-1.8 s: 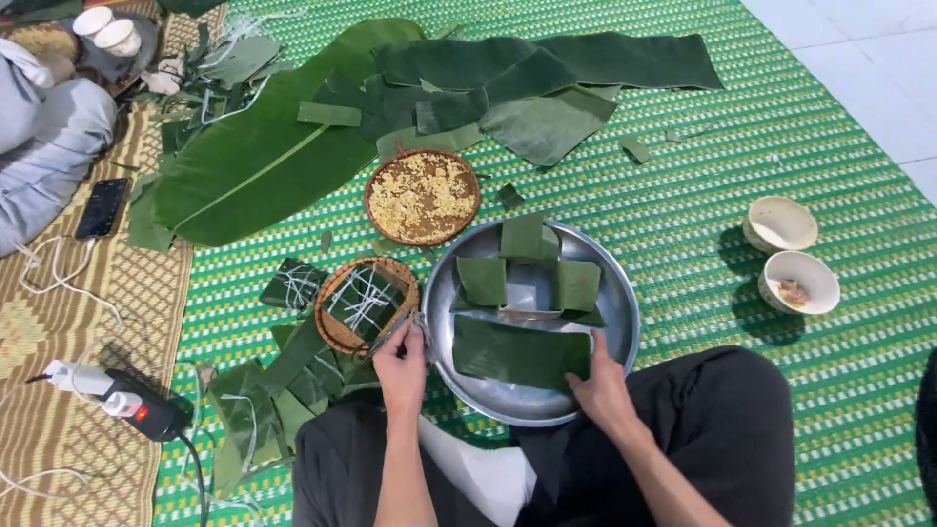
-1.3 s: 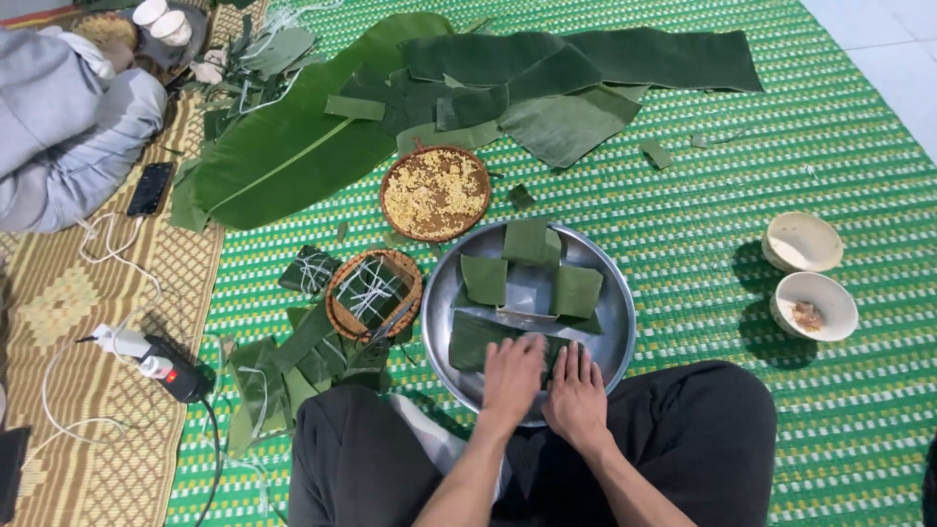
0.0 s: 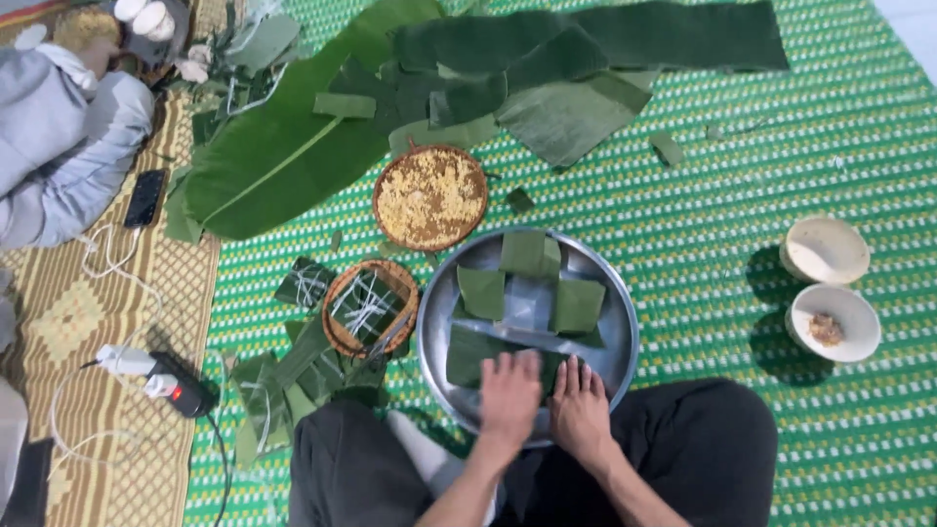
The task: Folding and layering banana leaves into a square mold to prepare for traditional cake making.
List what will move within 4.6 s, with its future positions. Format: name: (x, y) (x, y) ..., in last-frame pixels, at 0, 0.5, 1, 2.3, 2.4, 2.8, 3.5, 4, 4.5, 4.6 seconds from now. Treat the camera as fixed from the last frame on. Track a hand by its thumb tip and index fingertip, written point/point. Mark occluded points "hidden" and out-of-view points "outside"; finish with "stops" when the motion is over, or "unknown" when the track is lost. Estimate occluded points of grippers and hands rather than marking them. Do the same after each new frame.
banana leaf strip: (505, 354) (513, 367) (512, 367) (496, 366) (496, 369) (506, 368) (490, 370) (501, 362) stops
small grey wiping cloth: hidden hidden hidden hidden (432, 355) (401, 400) (410, 390) (465, 368) (511, 367) (511, 369)
left hand: (529, 384)/(526, 355) (490, 382)/(491, 370) (464, 364)/(465, 356) (433, 356)/(428, 347) (428, 362)/(428, 347) (393, 389)/(391, 372) (401, 384)/(398, 371) (471, 386)/(470, 365) (513, 384)/(515, 366) (514, 385)/(516, 366)
right hand: (553, 400)/(567, 365) (563, 399)/(563, 360) (553, 397)/(559, 360) (546, 398)/(555, 358) (550, 396)/(556, 373) (560, 380)/(570, 355) (544, 395)/(541, 393) (557, 409)/(544, 393) (568, 381)/(572, 347) (563, 382)/(564, 346)

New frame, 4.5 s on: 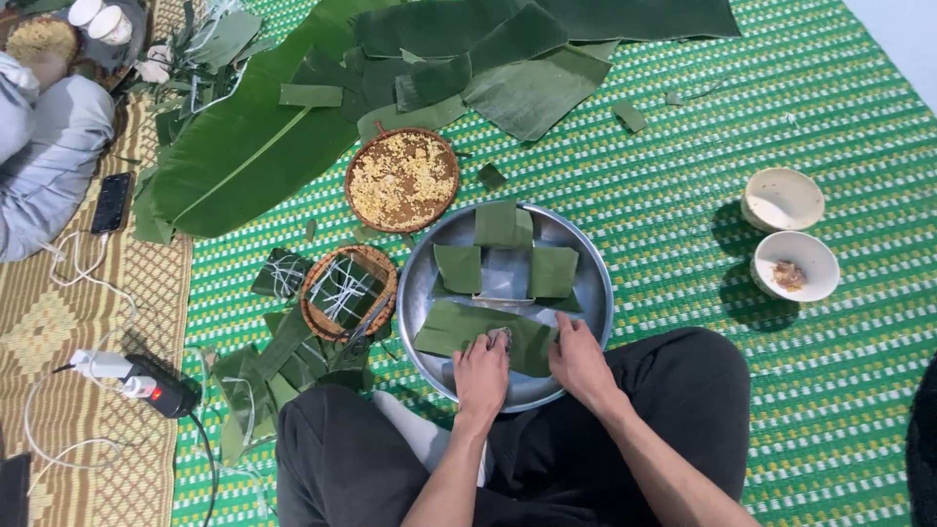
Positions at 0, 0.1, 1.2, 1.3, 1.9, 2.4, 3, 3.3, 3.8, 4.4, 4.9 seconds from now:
banana leaf strip: (485, 334) (485, 335) (491, 342) (488, 343) (484, 340) (479, 333) (482, 336) (483, 336) (472, 332) (500, 337) (497, 357)
small grey wiping cloth: (499, 338) (500, 340) hidden hidden hidden hidden hidden hidden (317, 380) stops
left hand: (503, 355)/(504, 337) (504, 356)/(504, 338) (472, 341)/(482, 319) (462, 338)/(471, 317) (423, 315)/(426, 308) (504, 356)/(513, 343) (435, 344)/(444, 347) (416, 340)/(430, 347) (316, 381)/(304, 364) stops
right hand: (554, 346)/(557, 314) (550, 347)/(549, 314) (548, 366)/(533, 340) (548, 367)/(532, 341) (546, 365)/(534, 341) (546, 363)/(534, 339) (546, 364)/(531, 338) (548, 368)/(532, 338) (516, 352)/(520, 351) (453, 337)/(429, 311) (456, 344)/(448, 333)

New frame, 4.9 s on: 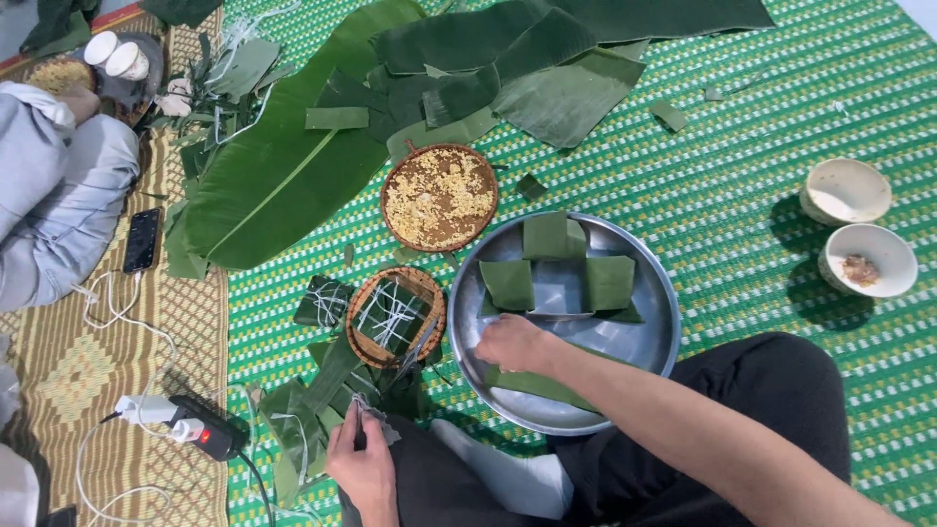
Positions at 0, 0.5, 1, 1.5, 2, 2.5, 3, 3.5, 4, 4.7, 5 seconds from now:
banana leaf strip: (549, 376) (545, 325) (543, 358) (541, 352) (551, 357) (548, 358) (551, 351) (545, 354) stops
small grey wiping cloth: (373, 420) (373, 423) (404, 397) hidden hidden hidden hidden hidden hidden hidden hidden
left hand: (367, 418)/(354, 404) (367, 417)/(354, 403) (398, 398)/(385, 378) (581, 356)/(576, 337) (519, 356)/(511, 337) (504, 355)/(502, 338) (536, 360)/(541, 346) (484, 357)/(491, 360) (558, 369)/(561, 360) (476, 367)/(483, 374) (389, 383)/(390, 372)
right hand: (503, 366)/(494, 355) (547, 305)/(536, 296) (612, 352)/(612, 352) (588, 379)/(586, 337) (584, 378)/(585, 338) (582, 378)/(581, 337) (585, 373)/(580, 335) (584, 373)/(582, 335) (588, 376)/(578, 333) (582, 374)/(579, 334) (587, 374)/(586, 334)

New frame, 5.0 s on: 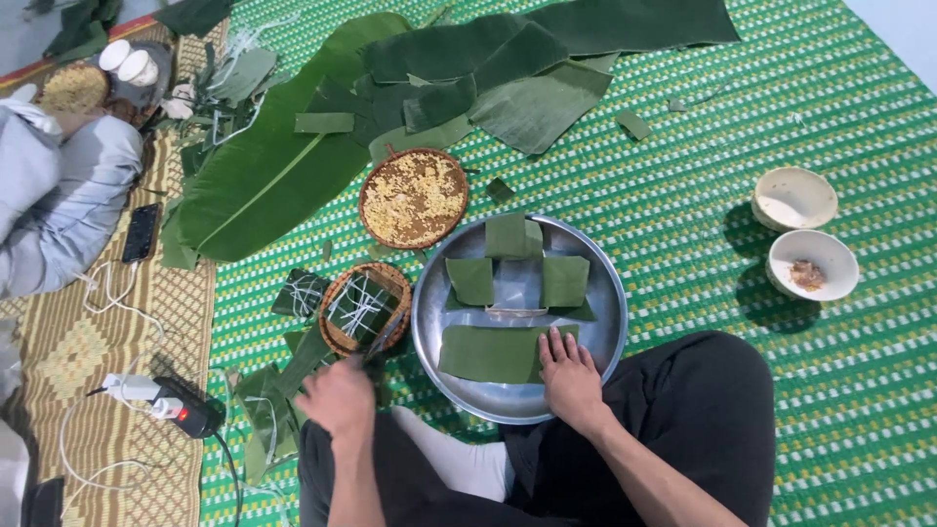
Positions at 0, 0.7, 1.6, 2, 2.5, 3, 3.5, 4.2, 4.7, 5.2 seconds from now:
banana leaf strip: (504, 354) (501, 361) (510, 355) (529, 397) (513, 387) (517, 397) (511, 380) (434, 401) (424, 391) (420, 389)
square mold lined with leaves: (515, 280) (515, 280) (515, 280) (515, 280) (515, 280) (515, 280) (515, 280) (512, 283) (525, 287) (520, 330)
left hand: (351, 373)/(355, 364) (313, 382)/(313, 387) (438, 378)/(450, 380) (476, 373)/(474, 359) (484, 382)/(485, 351) (493, 380)/(501, 366) (492, 388)/(500, 374) (403, 393)/(401, 380) (400, 389)/(404, 382) (398, 384)/(400, 380)
right hand: (546, 374)/(546, 336) (558, 366)/(549, 328) (556, 383)/(542, 371) (568, 420)/(553, 410) (551, 412)/(527, 400) (540, 415)/(546, 426) (533, 375)/(516, 355) (515, 311)/(506, 300) (513, 313)/(500, 285) (515, 364)/(498, 332)

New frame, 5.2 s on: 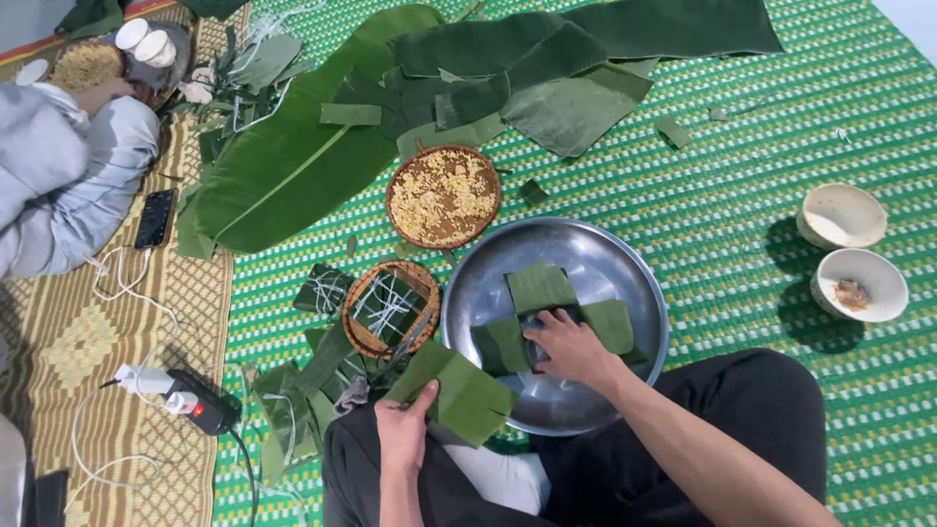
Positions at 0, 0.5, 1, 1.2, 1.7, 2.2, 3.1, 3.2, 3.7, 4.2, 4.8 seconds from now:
banana leaf strip: (454, 392) (486, 364) (562, 332) (554, 324) (555, 320) (554, 322) (547, 322) (549, 324) (552, 328) stops
left hand: (432, 387)/(432, 382) (472, 366)/(470, 354) (540, 321)/(546, 299) (537, 311)/(548, 292) (535, 308)/(549, 289) (536, 312)/(554, 296) (522, 317)/(550, 296) (524, 321)/(552, 297) (529, 318)/(544, 305) (533, 323)/(522, 313) (545, 351)/(531, 329)
right hand: (546, 368)/(528, 334) (559, 366)/(542, 355) (596, 370)/(590, 358) (584, 379)/(583, 370) (595, 376)/(597, 356) (586, 375)/(580, 358) (591, 369)/(573, 349) (592, 384)/(566, 345) (586, 363)/(567, 351) (579, 359)/(566, 348) (570, 348)/(570, 337)

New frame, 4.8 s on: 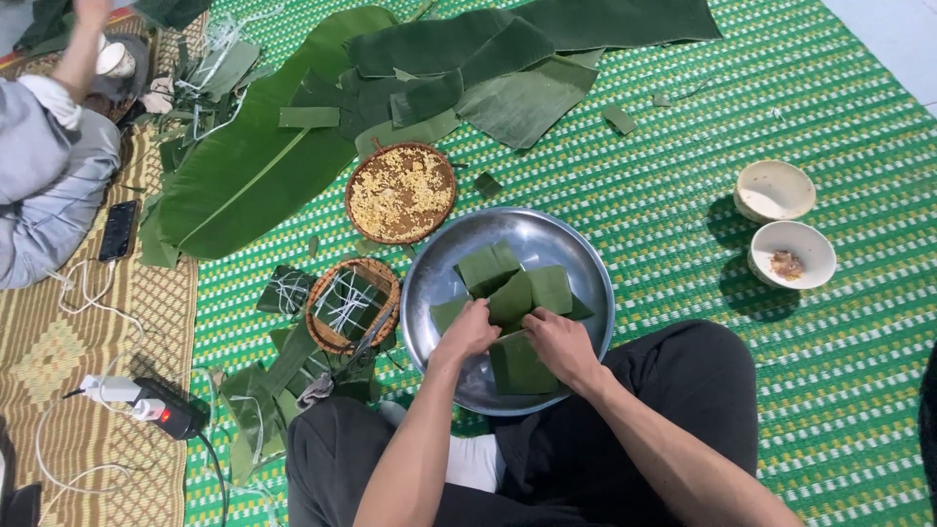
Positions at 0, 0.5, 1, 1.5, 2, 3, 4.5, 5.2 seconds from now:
banana leaf strip: (511, 319) (524, 345) (527, 349) (524, 352) (501, 297) (472, 378) (511, 357) (528, 353)
left hand: (502, 338)/(491, 318) (502, 361)/(520, 352) (494, 344)/(508, 323) (486, 344)/(506, 326) (482, 289)/(481, 303) (466, 346)/(471, 335) (480, 357)/(482, 364) (505, 345)/(501, 351)
right hand: (527, 334)/(526, 324) (554, 337)/(533, 297) (559, 346)/(524, 315) (558, 336)/(524, 319) (532, 330)/(526, 297) (492, 379)/(476, 370) (509, 319)/(509, 269) (535, 326)/(517, 312)

